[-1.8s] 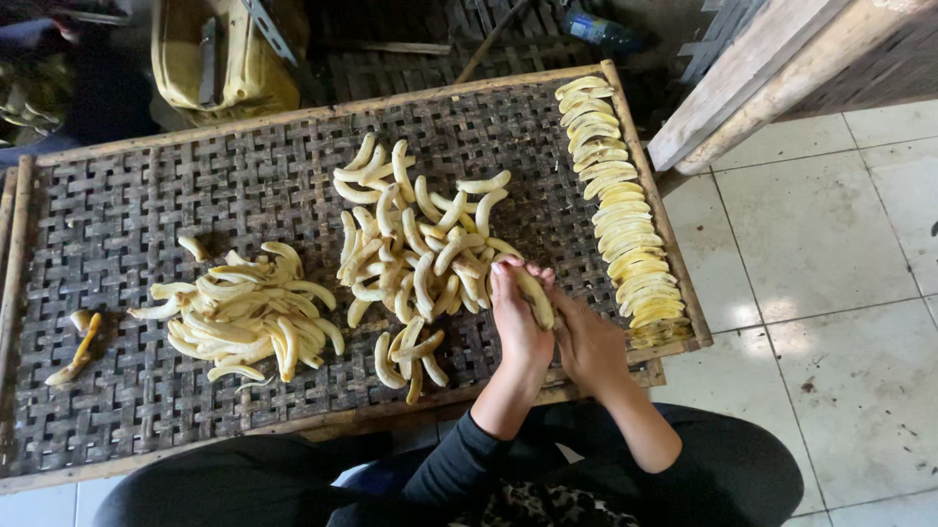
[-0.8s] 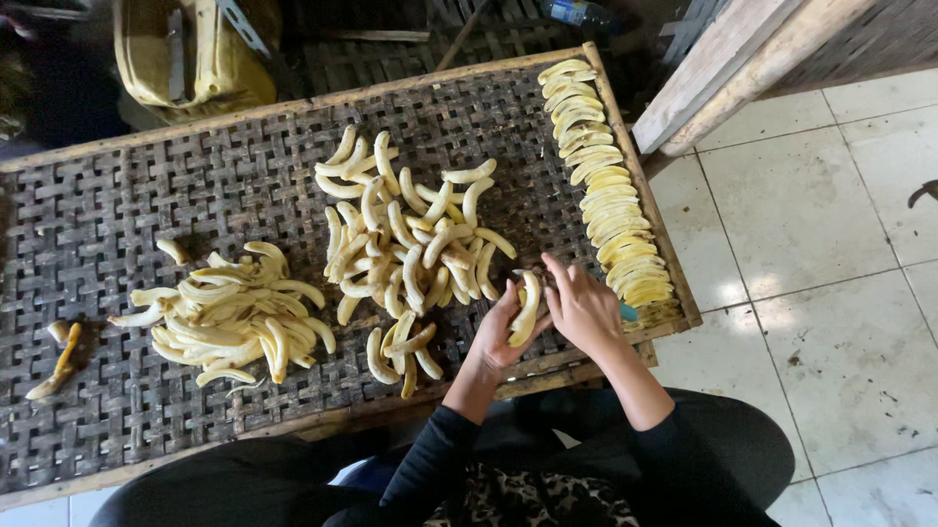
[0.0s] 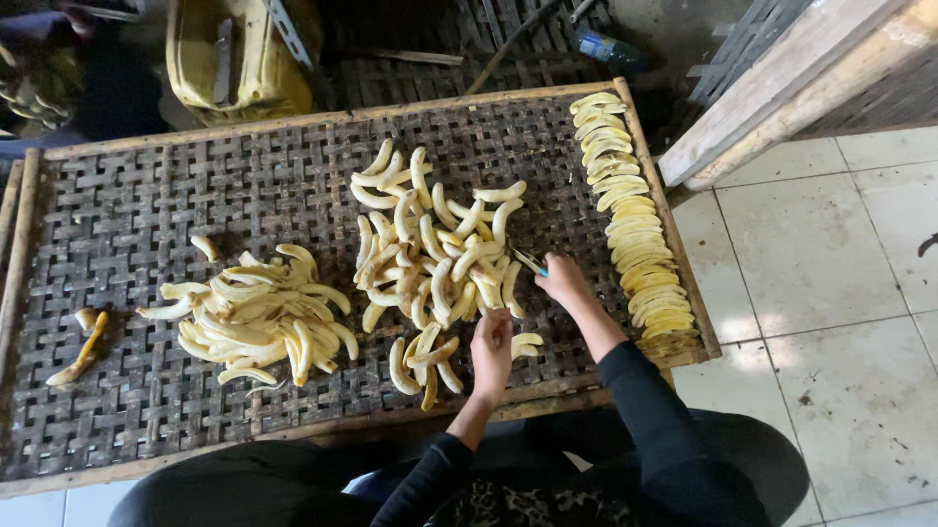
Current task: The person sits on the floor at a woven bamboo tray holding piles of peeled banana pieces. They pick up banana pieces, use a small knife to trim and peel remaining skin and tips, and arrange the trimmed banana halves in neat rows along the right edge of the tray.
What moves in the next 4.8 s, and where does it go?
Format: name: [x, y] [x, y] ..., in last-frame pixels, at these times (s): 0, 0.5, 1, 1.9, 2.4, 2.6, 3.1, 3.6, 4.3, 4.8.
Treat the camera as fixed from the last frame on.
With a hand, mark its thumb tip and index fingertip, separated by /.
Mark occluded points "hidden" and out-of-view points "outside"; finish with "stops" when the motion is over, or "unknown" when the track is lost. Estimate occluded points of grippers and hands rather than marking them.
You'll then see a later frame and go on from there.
small knife with teal handle: [535, 266] [554, 332] [547, 347] [579, 340] [594, 337] [541, 288] [531, 293] [574, 328] [545, 337] [584, 336]
small peeled banana: [510, 288] [510, 301] [513, 305] [534, 324] [525, 334] [528, 335] [525, 343] hidden hidden hidden
curved peeled banana: hidden hidden hidden [513, 283] [513, 283] [513, 283] [513, 283] [516, 289] [503, 290] [534, 317]
left hand: [511, 320]/[508, 311] [470, 271]/[496, 269] [467, 272]/[491, 272] [514, 290]/[526, 294] [510, 306]/[526, 294] [512, 323]/[527, 311] [507, 338]/[500, 321] [492, 271]/[496, 250] [460, 265]/[474, 255] [505, 289]/[519, 284]
right hand: [525, 271]/[539, 257] [560, 345]/[551, 318] [552, 355]/[544, 321] [552, 334]/[546, 303] [541, 318]/[544, 295] [538, 295]/[550, 279] [513, 302]/[537, 259] [550, 320]/[554, 306] [543, 344]/[537, 312] [551, 326]/[543, 298]

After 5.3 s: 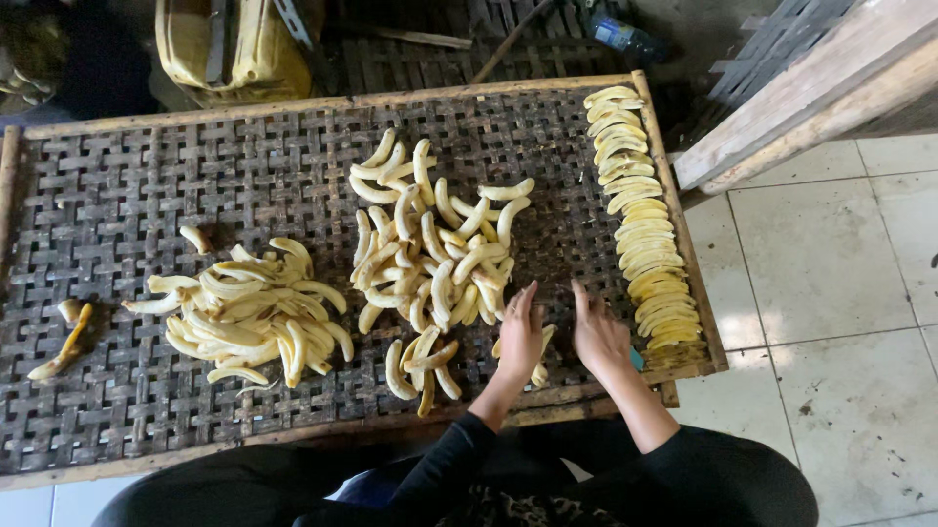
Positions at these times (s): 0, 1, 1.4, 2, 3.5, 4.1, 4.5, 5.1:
small knife with teal handle: [616, 338] [559, 337] [551, 347] hidden [605, 301] [607, 296] [573, 329] [564, 336]
long peeled banana: [507, 217] [510, 275] [510, 286] [520, 302] [572, 329] stops
peeled banana with blunt tip: [507, 192] [507, 192] [507, 192] [507, 192] [507, 192] [523, 177] [523, 259] [537, 287]
left hand: [539, 301]/[533, 276] [470, 250]/[493, 234] [463, 262]/[466, 238] [474, 266]/[484, 256] [548, 250]/[536, 225] [521, 189]/[512, 167] [487, 233]/[505, 226] [489, 259]/[528, 263]
right hand: [589, 320]/[581, 280] [563, 349]/[556, 313] [555, 358]/[546, 321] [548, 346]/[546, 314] [598, 311]/[615, 277] [594, 294]/[576, 293] [564, 336]/[568, 296] [565, 344]/[564, 311]

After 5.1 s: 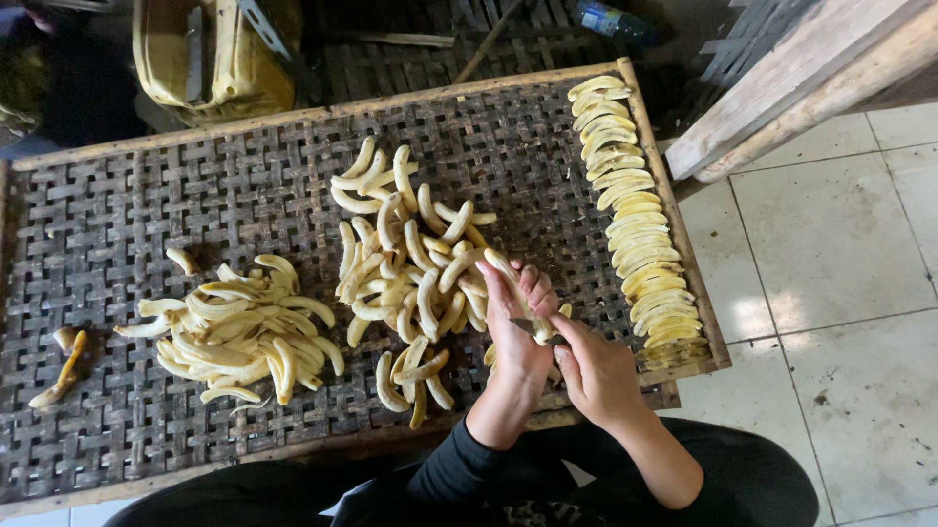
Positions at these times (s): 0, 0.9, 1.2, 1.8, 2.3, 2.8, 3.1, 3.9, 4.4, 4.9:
small knife with teal handle: [557, 340] [558, 334] [558, 332] [601, 296] [577, 293] [563, 300] [545, 342] hidden hidden [582, 303]
peeled banana with blunt tip: [517, 296] [536, 333] [541, 344] [517, 327] [508, 326] [508, 326] hidden hidden hidden hidden
brownish peeled banana: hidden hidden hidden hidden [457, 249] [479, 238] [480, 265] [516, 309] [532, 332] [546, 344]
left hand: [475, 265]/[516, 267] [504, 281]/[518, 293] [528, 296]/[533, 300] [545, 308]/[538, 284] [478, 268]/[482, 244] [460, 229]/[450, 193] [420, 254]/[447, 229] [459, 280]/[490, 270] [498, 285]/[518, 293] [548, 316]/[553, 303]
right hand: [559, 348]/[555, 314] [557, 339]/[551, 305] [558, 330]/[554, 303] [600, 308]/[610, 262] [571, 303]/[587, 262] [557, 317]/[563, 281] [545, 351]/[541, 313] [552, 344]/[546, 312] [547, 328]/[540, 297] [584, 316]/[587, 278]

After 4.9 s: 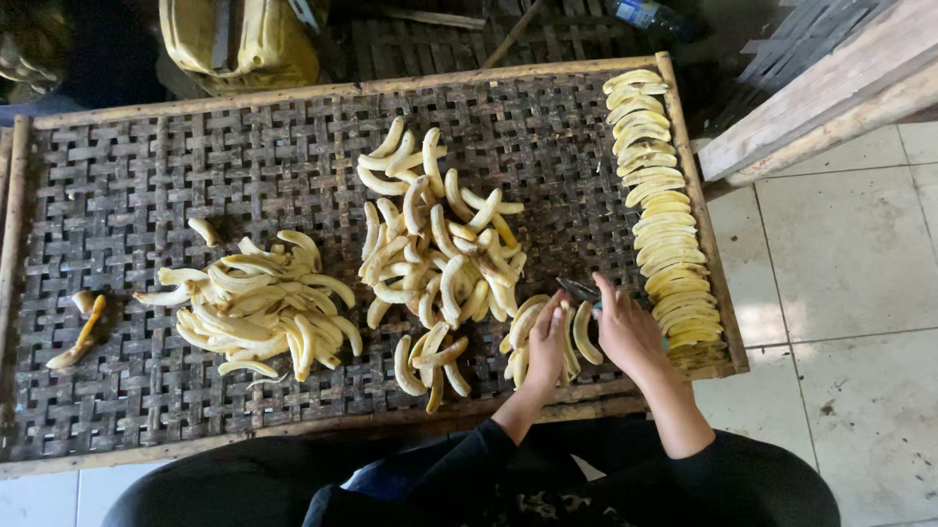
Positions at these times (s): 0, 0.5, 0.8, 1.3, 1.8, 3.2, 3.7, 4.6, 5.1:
small knife with teal handle: [596, 299] [591, 298] [591, 286] [579, 340] [569, 341] [563, 339] [569, 318] [616, 287] [603, 282]
thick peeled banana: [485, 209] [486, 208] [487, 197] [525, 268] [525, 276] [541, 308] [555, 324] [546, 338] [546, 338]
long pale peeled banana: [492, 205] [492, 205] [492, 205] [492, 205] [492, 205] [492, 205] [492, 205] [492, 205] [496, 186]
left hand: [562, 309]/[567, 296] [501, 214]/[471, 197] [501, 196]/[485, 177] [473, 239]/[485, 221] [474, 244]/[485, 232] [503, 266]/[519, 258] [532, 280]/[546, 281] [535, 242]/[528, 228] [511, 188]/[493, 181]
right hand: [598, 311]/[604, 274] [593, 309]/[602, 265] [586, 296]/[602, 259] [579, 348]/[571, 310] [572, 348]/[563, 312] [568, 349]/[562, 306] [569, 320]/[561, 289] [609, 298]/[625, 259] [597, 294]/[614, 257]

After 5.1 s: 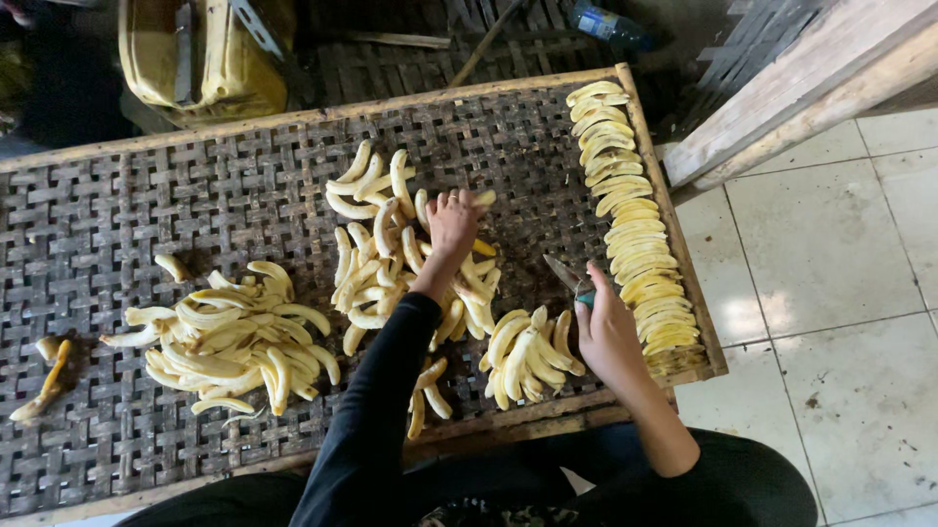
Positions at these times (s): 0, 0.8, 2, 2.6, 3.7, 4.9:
small knife with teal handle: [582, 291] [552, 361] hidden [591, 294] [572, 322] hidden
long pale peeled banana: [469, 203] [493, 288] [544, 347] [550, 351] [542, 349] hidden
plump peeled banana: hidden hidden hidden hidden [491, 292] [540, 351]
left hand: [487, 203]/[468, 196] [436, 259]/[456, 237] [523, 303]/[545, 299] [550, 317]/[550, 297] [440, 264]/[466, 249] [506, 300]/[527, 307]
right hand: [577, 304]/[591, 266] [556, 369]/[547, 332] [562, 338]/[552, 303] [602, 318]/[605, 265] [582, 333]/[561, 307] [561, 350]/[550, 313]

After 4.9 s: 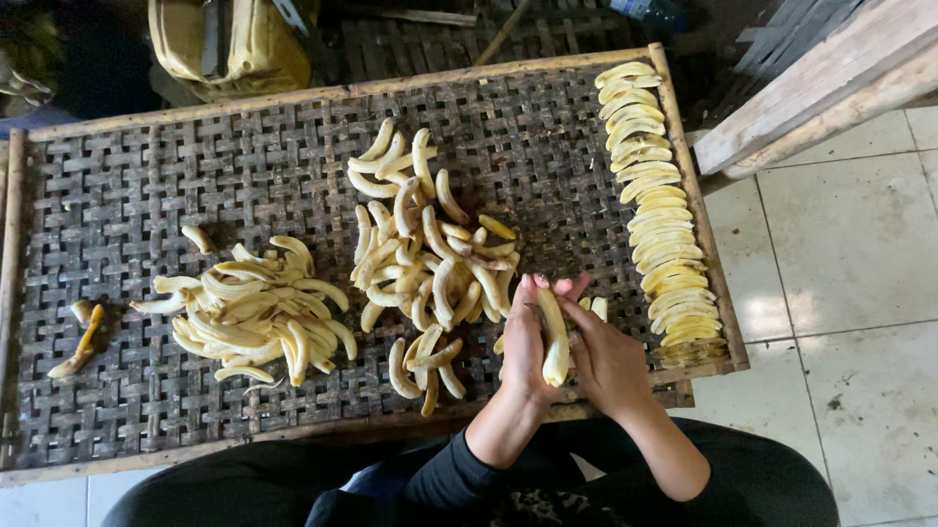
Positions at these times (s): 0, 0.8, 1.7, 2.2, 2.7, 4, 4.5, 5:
small knife with teal handle: hidden [614, 291] [602, 294] [563, 350] [561, 350] [440, 311] [380, 318] [380, 318]
plump peeled banana: [555, 335] [568, 314] [572, 291] stops
pale curved peeled banana: hidden hidden [522, 266] [503, 284] [523, 302] [421, 346] [407, 344] [530, 348]
left hand: [523, 284]/[544, 292] [560, 297]/[552, 273] [539, 267]/[525, 241] [454, 256]/[466, 240] [480, 269]/[495, 256] [395, 319]/[414, 300] [376, 313]/[386, 287] [541, 312]/[545, 305]
right hand: [576, 337]/[567, 299] [614, 305]/[616, 254] [601, 305]/[607, 272] [566, 359]/[561, 324] [569, 354]/[561, 317] [428, 309]/[418, 288] [552, 259]/[555, 245] [590, 300]/[600, 265]

